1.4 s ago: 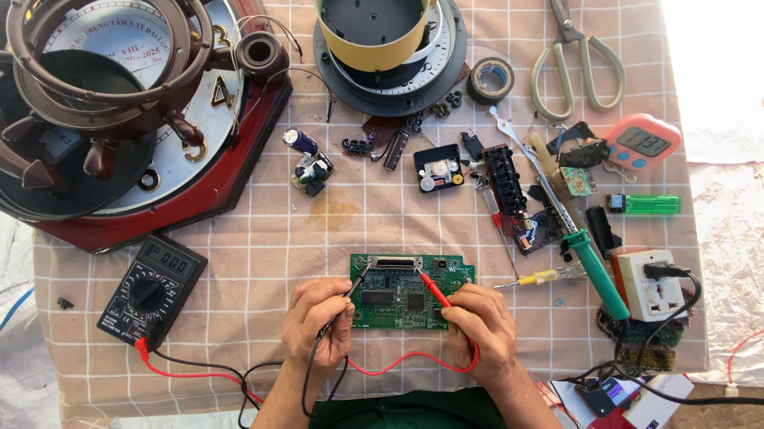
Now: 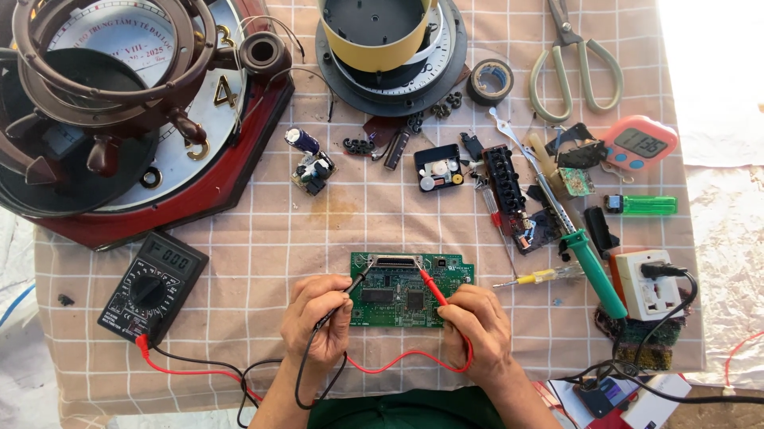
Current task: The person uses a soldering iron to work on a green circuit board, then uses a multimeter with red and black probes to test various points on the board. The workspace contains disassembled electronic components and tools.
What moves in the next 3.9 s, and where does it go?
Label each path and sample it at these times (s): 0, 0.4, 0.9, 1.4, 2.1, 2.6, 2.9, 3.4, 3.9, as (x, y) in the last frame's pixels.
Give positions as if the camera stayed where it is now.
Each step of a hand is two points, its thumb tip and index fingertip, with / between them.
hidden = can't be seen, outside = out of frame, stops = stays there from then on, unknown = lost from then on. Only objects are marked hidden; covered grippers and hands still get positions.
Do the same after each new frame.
right hand: (450, 319)/(442, 310) (451, 325)/(439, 308) (451, 326)/(438, 314) (456, 328)/(445, 316) (454, 329)/(441, 316) (455, 328)/(442, 316) (454, 326)/(443, 315) (458, 332)/(445, 318) (461, 335)/(448, 322)

